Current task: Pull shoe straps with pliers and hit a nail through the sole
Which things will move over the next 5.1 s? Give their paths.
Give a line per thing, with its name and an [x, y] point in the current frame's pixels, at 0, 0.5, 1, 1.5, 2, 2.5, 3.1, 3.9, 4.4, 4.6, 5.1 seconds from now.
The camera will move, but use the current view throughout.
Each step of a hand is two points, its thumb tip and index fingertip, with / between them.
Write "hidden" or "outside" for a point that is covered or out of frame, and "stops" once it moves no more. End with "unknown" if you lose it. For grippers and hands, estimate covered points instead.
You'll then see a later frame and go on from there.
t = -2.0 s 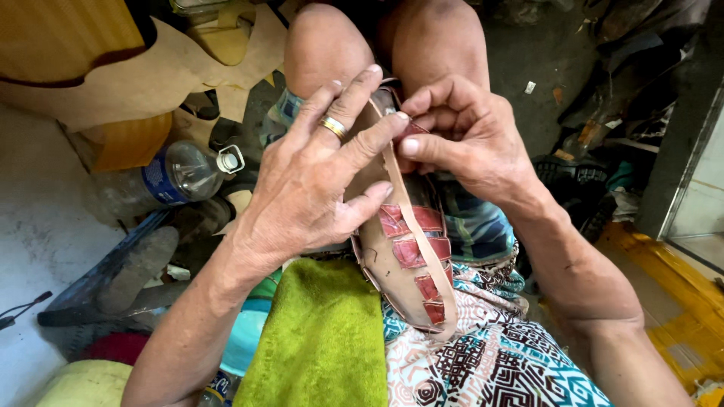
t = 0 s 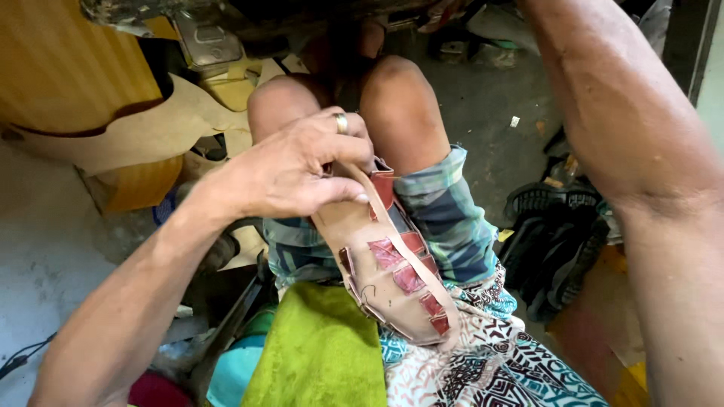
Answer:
red leather sandal on a shoe last: [382, 251] [366, 175] [372, 135] [378, 139] [378, 141] [378, 178] [380, 159] [390, 178] [384, 174] [383, 174] [397, 172]
metal lasting pliers: hidden hidden hidden [412, 202] [382, 203] [390, 226] [384, 206] [393, 232] [384, 225] [383, 220] [412, 214]
left hand: [369, 197]/[371, 184] [280, 160]/[269, 147] [296, 148]/[275, 110] [309, 158]/[294, 125] [312, 162]/[297, 135] [321, 194]/[299, 154] [319, 169]/[307, 130] [329, 182]/[330, 156] [326, 182]/[326, 157] [324, 182]/[324, 155] [330, 179]/[326, 147]

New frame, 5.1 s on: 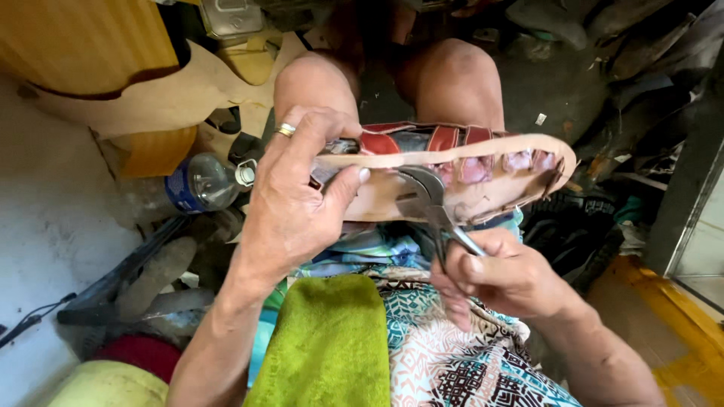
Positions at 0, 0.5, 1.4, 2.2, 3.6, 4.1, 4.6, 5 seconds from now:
red leather sandal on a shoe last: [430, 170] [440, 176] [424, 177] [422, 180] [438, 181] [435, 176] [429, 170] [430, 155]
metal lasting pliers: [438, 214] [460, 229] [426, 227] [419, 227] [432, 235] [437, 244] [422, 225] [401, 213]
left hand: [357, 170]/[357, 137] [378, 187]/[386, 167] [367, 163]/[372, 158] [365, 164]/[371, 159] [370, 175]/[376, 169] [369, 219]/[369, 178] [367, 191]/[354, 160] [355, 174]/[346, 137]
right hand: [458, 272]/[477, 289] [481, 278]/[486, 293] [416, 278]/[404, 273] [410, 277]/[402, 275] [424, 270]/[412, 263] [432, 289]/[417, 287] [414, 261]/[439, 266] [394, 244]/[416, 247]

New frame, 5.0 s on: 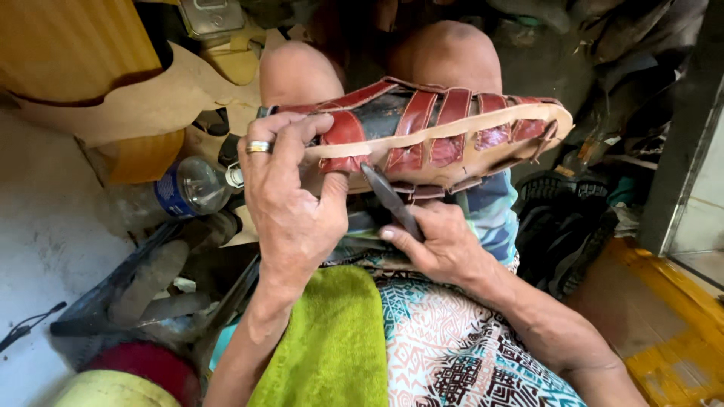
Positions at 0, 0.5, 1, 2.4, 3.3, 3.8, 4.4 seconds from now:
red leather sandal on a shoe last: [413, 136] [415, 134] [415, 153] [426, 144] [420, 152] [426, 132] [434, 139]
metal lasting pliers: [391, 201] [392, 204] [418, 221] [403, 203] [416, 209] [409, 204] [410, 198]
left hand: [338, 160]/[326, 122] [341, 162]/[327, 125] [344, 179]/[355, 157] [350, 163]/[374, 146] [352, 171]/[370, 147] [347, 155]/[366, 123] [396, 152]/[379, 151]
right hand: [386, 232]/[409, 235] [389, 224]/[407, 233] [416, 259]/[407, 250] [394, 223]/[411, 235] [404, 244]/[423, 254] [398, 216]/[417, 230] [398, 218]/[427, 233]

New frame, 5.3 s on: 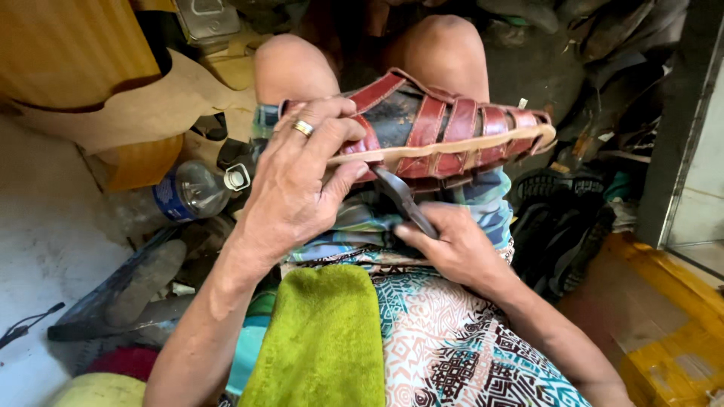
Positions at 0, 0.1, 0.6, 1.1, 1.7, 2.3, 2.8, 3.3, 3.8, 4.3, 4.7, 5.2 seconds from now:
red leather sandal on a shoe last: [409, 130] [410, 131] [401, 138] [412, 141] [404, 152] stops
metal lasting pliers: [404, 201] [417, 211] [389, 92] [369, 94] [371, 97] [371, 99] [372, 100] [368, 96] [369, 97] stops
left hand: [363, 159]/[361, 135] [361, 163]/[361, 137] [342, 167]/[362, 130] [313, 154]/[327, 107] outside outside outside outside unknown
right hand: [400, 229]/[430, 243] [415, 246]/[437, 258] [384, 167]/[439, 135] [363, 169]/[415, 132] [365, 179]/[423, 139] [368, 181]/[423, 139] [368, 183]/[420, 136] [366, 181]/[418, 135] [367, 182]/[423, 139] [372, 180]/[422, 137] stops

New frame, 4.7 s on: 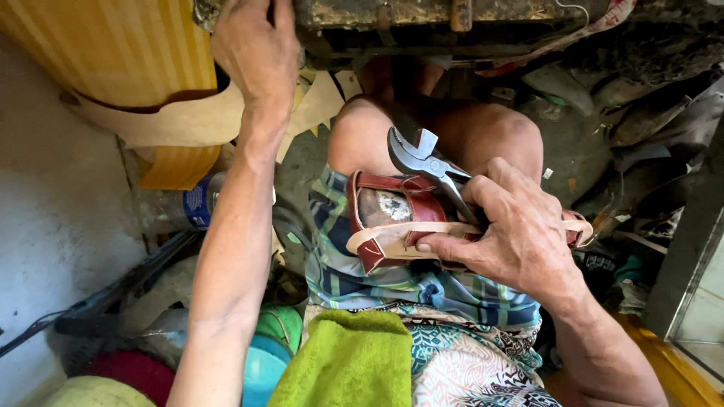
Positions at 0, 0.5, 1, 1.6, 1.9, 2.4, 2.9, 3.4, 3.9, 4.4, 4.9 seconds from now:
red leather sandal on a shoe last: [456, 220] [459, 223] [461, 224] [458, 220] [456, 220] [470, 219] [472, 219] [469, 217] [469, 222] [454, 229] [456, 231]
metal lasting pliers: [438, 170] [439, 169] [438, 170] [432, 154] [432, 154] [430, 154] [430, 153] [430, 151] [442, 168] [626, 214] [655, 268]
left hand: outside/[283, 2] outside/[287, 5] outside [262, 76]/[263, 65] [355, 221]/[363, 225] [436, 225]/[439, 219] [438, 226]/[437, 216] [438, 226]/[429, 215] [433, 233]/[436, 229] [407, 273]/[418, 273] [412, 277]/[419, 273]
right hand: [426, 243]/[474, 208] [426, 244]/[479, 209] [424, 246]/[479, 213] [422, 236]/[475, 201] [430, 235]/[475, 196] [432, 226]/[468, 189] [433, 221]/[468, 190] [435, 222]/[467, 188] [432, 248]/[484, 208] [521, 247]/[558, 267] [542, 269]/[581, 290]

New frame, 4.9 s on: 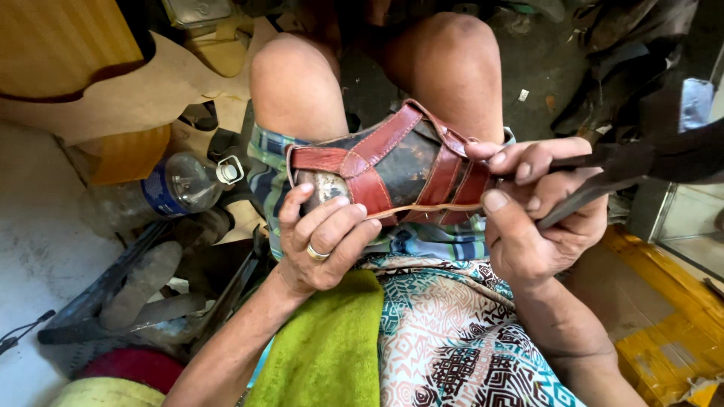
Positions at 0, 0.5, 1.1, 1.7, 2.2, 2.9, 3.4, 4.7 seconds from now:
red leather sandal on a shoe last: [402, 167] [425, 147] [425, 153] [423, 140] [437, 123] [437, 148] stops
metal lasting pliers: [617, 167] [578, 226] [417, 209] [411, 191] [409, 182] [406, 215] [404, 207] [453, 233]
left hand: [367, 227]/[374, 221] [380, 179]/[377, 174] [354, 143]/[362, 133] [357, 125]/[360, 132] [363, 110]/[366, 117] [377, 173]/[374, 171] [388, 172]/[387, 166] [399, 164]/[390, 162]
right hand: [495, 192]/[539, 207] [511, 285]/[509, 277] [412, 258]/[398, 253] [398, 228]/[405, 241] [393, 212]/[414, 216] [392, 243]/[412, 259] [389, 234]/[408, 248] [428, 251]/[434, 253]

